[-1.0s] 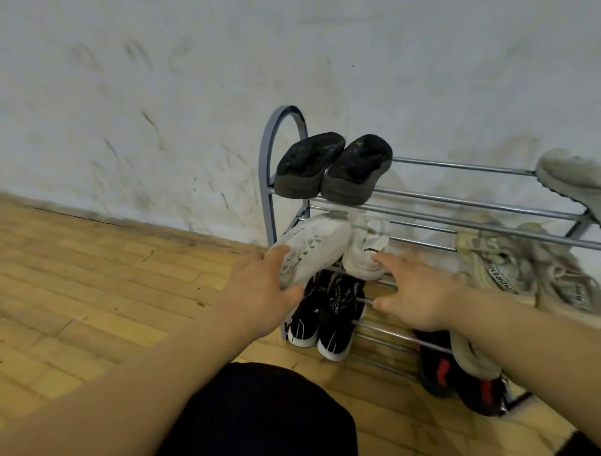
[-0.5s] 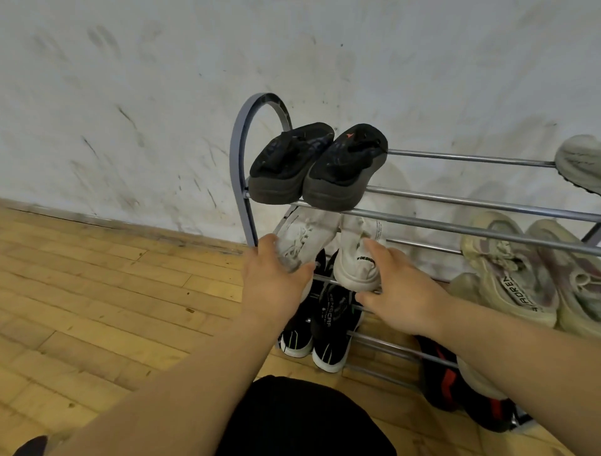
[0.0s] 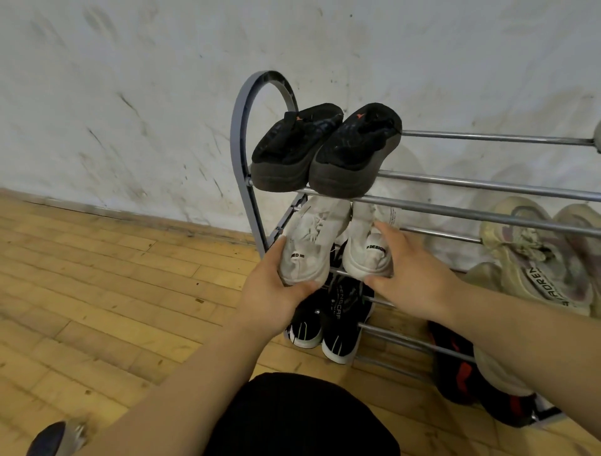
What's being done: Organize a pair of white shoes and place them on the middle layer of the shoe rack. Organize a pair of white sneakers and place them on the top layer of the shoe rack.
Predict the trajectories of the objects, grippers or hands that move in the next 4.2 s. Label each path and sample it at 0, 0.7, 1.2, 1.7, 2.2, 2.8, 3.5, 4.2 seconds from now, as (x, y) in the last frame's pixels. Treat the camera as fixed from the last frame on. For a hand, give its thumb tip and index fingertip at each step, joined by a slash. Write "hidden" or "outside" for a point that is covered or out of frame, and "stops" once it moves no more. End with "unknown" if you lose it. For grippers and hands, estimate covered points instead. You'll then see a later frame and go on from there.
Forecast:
white shoe with black tongue label: (311, 241) (304, 228) stops
white shoe with black tongue label: (369, 242) (350, 237) stops
white knit sneaker with green heel stripe: (56, 440) (56, 440) (56, 440) (56, 440) outside outside (200, 281) (573, 159)
left hand: (316, 284)/(290, 236) (306, 252)/(281, 224) (309, 266)/(286, 232) (150, 346)/(124, 316) outside outside (136, 266)/(159, 232) (562, 186)/(477, 99)
right hand: (364, 275)/(377, 216) (347, 271)/(355, 221) (345, 278)/(354, 221) (178, 323)/(200, 279) outside/(13, 423) (51, 441)/(58, 367) (318, 290)/(242, 169) outside

